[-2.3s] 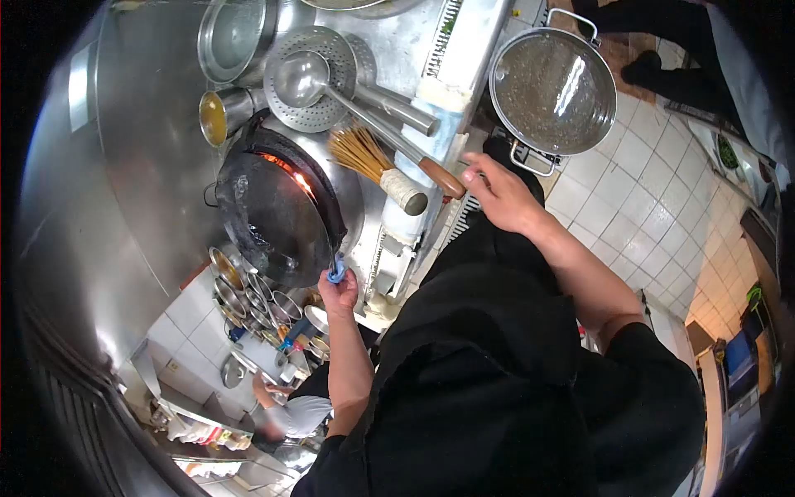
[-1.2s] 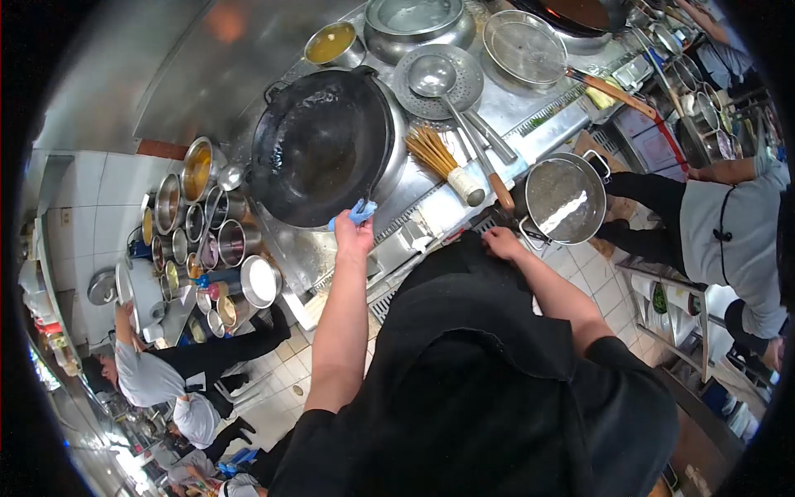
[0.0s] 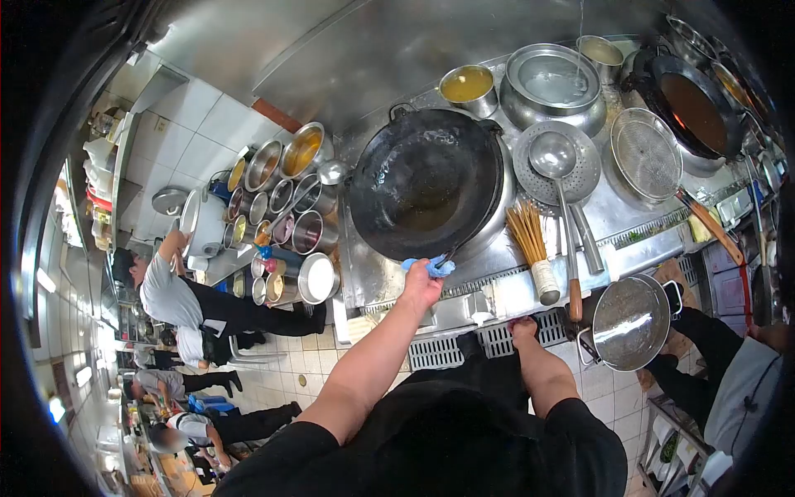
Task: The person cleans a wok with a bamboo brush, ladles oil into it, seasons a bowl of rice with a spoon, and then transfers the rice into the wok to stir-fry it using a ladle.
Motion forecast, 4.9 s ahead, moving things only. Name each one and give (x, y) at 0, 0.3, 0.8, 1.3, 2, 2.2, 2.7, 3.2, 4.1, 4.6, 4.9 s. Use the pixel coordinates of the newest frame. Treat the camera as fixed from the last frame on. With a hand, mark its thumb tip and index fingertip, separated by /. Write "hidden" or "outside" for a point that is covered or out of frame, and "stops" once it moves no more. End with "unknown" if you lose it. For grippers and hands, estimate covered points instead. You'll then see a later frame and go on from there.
black wok: (424, 185) (424, 185) (412, 193) (434, 189) (387, 207) (386, 209) (389, 208) (324, 199) (244, 180) (247, 158) (252, 148)
blue cloth: (434, 266) (434, 266) (410, 279) (428, 293) (390, 304) (387, 306) (384, 296) (316, 281) (241, 220) (228, 195) (228, 187)
left hand: (430, 260)/(434, 252) (429, 259)/(431, 254) (404, 270)/(403, 264) (424, 284)/(425, 280) (382, 295)/(382, 290) (378, 298)/(377, 292) (378, 286)/(376, 286) (310, 272)/(307, 270) (235, 214)/(238, 213) (229, 193)/(233, 197) (233, 185)/(238, 188)
right hand: (523, 313)/(518, 315) (535, 324)/(526, 328) (579, 358)/(572, 362) (589, 346)/(588, 351) (589, 344)/(586, 343) (586, 343)/(586, 341) (595, 345)/(595, 345) (593, 345)/(594, 348) (593, 331)/(590, 336) (597, 326)/(592, 331) (595, 334)/(591, 340)

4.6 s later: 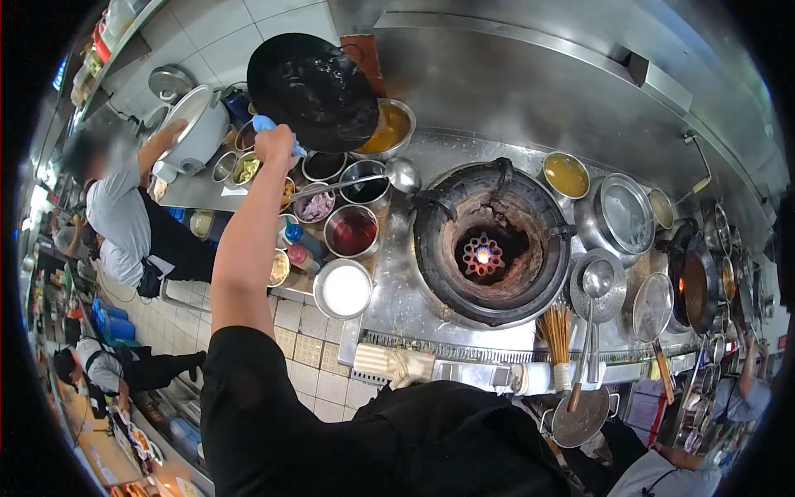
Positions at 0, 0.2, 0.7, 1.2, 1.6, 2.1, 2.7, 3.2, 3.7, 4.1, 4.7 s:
black wok: (313, 93) (324, 86) (327, 84) (327, 112) (413, 177) (502, 262) (497, 253) stops
blue cloth: (276, 132) (280, 119) (282, 115) (296, 166) (379, 282) (479, 342) (484, 336) (489, 332) (411, 364) (384, 368) (369, 368)
steel ladle with wooden handle: (589, 326) (589, 326) (589, 326) (589, 326) (589, 326) (592, 336) (633, 312) (475, 165) (399, 148) (394, 154) (438, 149)
left hand: (281, 130)/(278, 137) (290, 122)/(290, 128) (294, 120)/(290, 125) (292, 154)/(291, 150) (375, 269)/(377, 264) (481, 332)/(482, 331) (488, 328)/(491, 328) (492, 323)/(496, 329) (408, 350)/(425, 356) (373, 352)/(396, 355) (354, 349)/(381, 355)
right hand: (566, 412)/(560, 414) (561, 416)/(555, 419) (554, 428)/(548, 430) (579, 444)/(568, 447) (599, 395)/(602, 396) (581, 388)/(576, 388) (607, 391)/(618, 386) (487, 251)/(491, 256) (400, 195)/(403, 201) (390, 195)/(393, 203) (441, 183)/(438, 193)

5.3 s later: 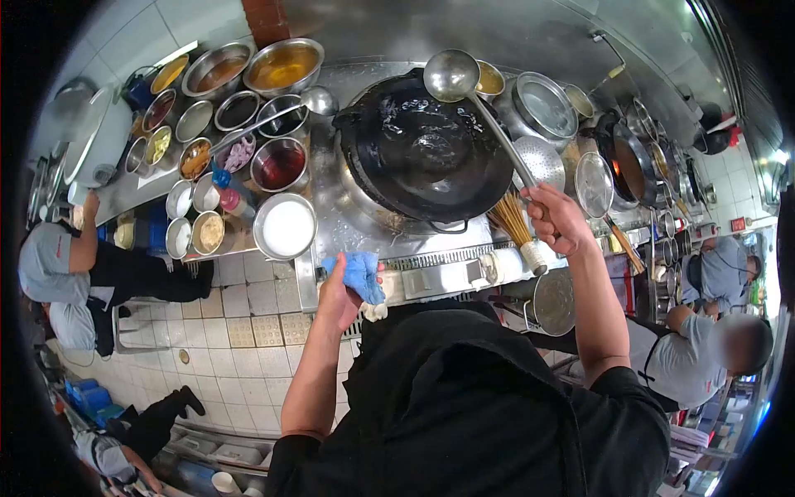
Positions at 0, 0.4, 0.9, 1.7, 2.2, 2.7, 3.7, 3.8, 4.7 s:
blue cloth: (360, 275) (406, 275) (375, 308) (364, 288) (489, 285) (473, 281) (480, 368) stops
steel ladle with wooden handle: (494, 130) (515, 134) (392, 62) (426, 77) (552, 225) (545, 214) hidden hidden hidden
left hand: (341, 253)/(368, 258) (380, 251)/(407, 257) (347, 288)/(376, 284) (354, 285)/(358, 283) (456, 281)/(459, 270) (442, 267)/(444, 247) (414, 426)/(404, 422) (402, 453)/(396, 450) outside
right hand: (537, 189)/(529, 194) (558, 192)/(546, 197) (431, 87)/(426, 97) (457, 147)/(457, 147) (547, 267)/(545, 266) (544, 259)/(544, 256) (430, 365)/(423, 363) (419, 416)/(413, 412) (364, 495)/(363, 489)

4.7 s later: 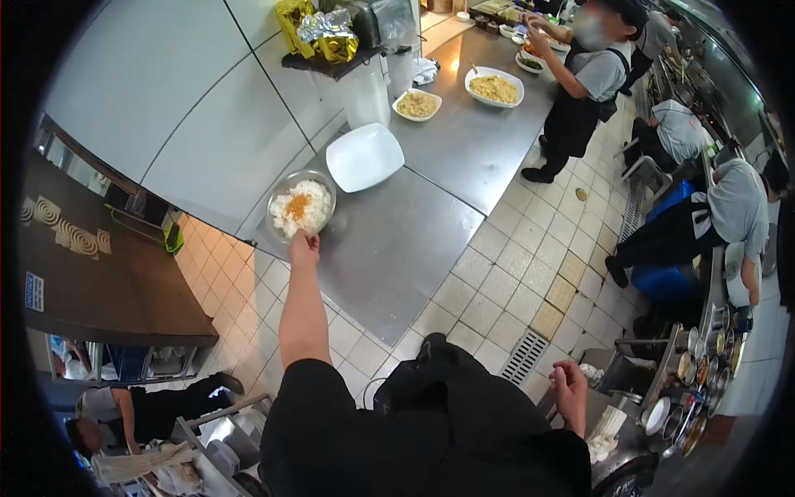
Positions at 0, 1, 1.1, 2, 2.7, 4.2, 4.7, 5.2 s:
perforated steel bowl of rice: (301, 206) (570, 276) (581, 282) (652, 281) (658, 254) (668, 276) (668, 280) (656, 273)
small metal spoon: hidden hidden hidden (706, 328) (710, 327) (717, 335) (728, 347) (710, 336)
left hand: (306, 231)/(305, 228) (538, 281)/(541, 276) (564, 285)/(567, 282) (660, 255)/(660, 256) (671, 230)/(671, 232) (677, 253)/(676, 254) (679, 257)/(678, 258) (671, 251)/(670, 253)
right hand: (561, 369)/(556, 368) (607, 396)/(603, 394) (611, 405)/(608, 402) (689, 356)/(692, 360) (712, 334)/(710, 335) (719, 353)/(717, 347) (729, 362)/(726, 359) (713, 346)/(709, 346)

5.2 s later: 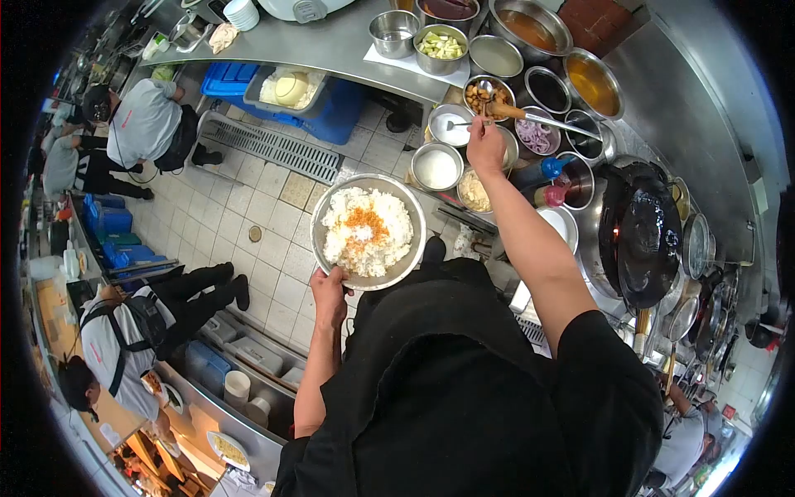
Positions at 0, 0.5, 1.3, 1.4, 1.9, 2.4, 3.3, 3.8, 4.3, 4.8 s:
perforated steel bowl of rice: (368, 231) (373, 224) (370, 224) (369, 226) (376, 217) (385, 204) (382, 231) (383, 232) (393, 229) (400, 236)
small metal spoon: (462, 124) (469, 127) (466, 128) (467, 130) (482, 128) (474, 154) (494, 206) stops
left hand: (343, 271)/(345, 264) (348, 263)/(350, 258) (345, 264)/(348, 258) (346, 265)/(349, 259) (350, 255)/(352, 249) (358, 240)/(359, 234) (353, 265)/(356, 258) (355, 266)/(357, 258) (363, 260)/(364, 255) (364, 267)/(366, 260)
right hand: (479, 121)/(477, 122) (494, 126)/(489, 126) (488, 126)/(483, 129) (491, 127)/(485, 131) (505, 129)/(497, 128) (502, 153)/(496, 152) (516, 208)/(510, 206) (517, 206)/(511, 203) (532, 215)/(521, 211) (516, 220)/(513, 214)

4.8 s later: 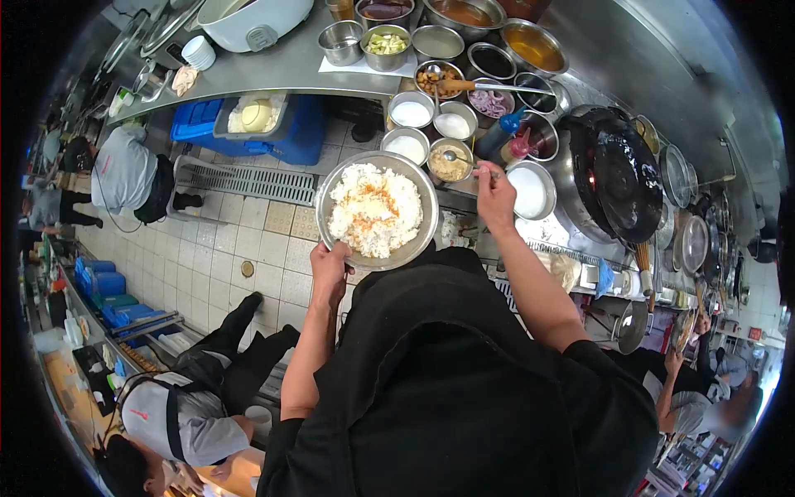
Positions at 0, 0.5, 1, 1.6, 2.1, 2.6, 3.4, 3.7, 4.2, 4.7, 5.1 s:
perforated steel bowl of rice: (376, 210) (374, 210) (427, 219) (656, 245) (676, 225) (679, 223) (674, 224) (674, 225) (673, 227) (672, 228) (662, 222)
small metal spoon: (465, 160) (480, 192) (480, 192) hidden hidden hidden hidden hidden hidden hidden hidden
left hand: (348, 247)/(348, 241) (346, 252)/(344, 242) (398, 282)/(394, 275) (645, 297)/(646, 296) (671, 267)/(661, 257) (676, 262)/(654, 247) (671, 258)/(658, 251) (670, 258)/(670, 259) (669, 261)/(656, 251) (669, 263)/(652, 252) (657, 263)/(657, 255)
right hand: (486, 169)/(482, 166) (517, 221)/(526, 214) (646, 311)/(642, 310) (596, 295)/(592, 292) (581, 296)/(577, 290) (575, 298)/(572, 290) (587, 300)/(586, 292) (587, 301)/(586, 293) (588, 301)/(587, 293) (582, 297)/(579, 291) (628, 337)/(623, 330)

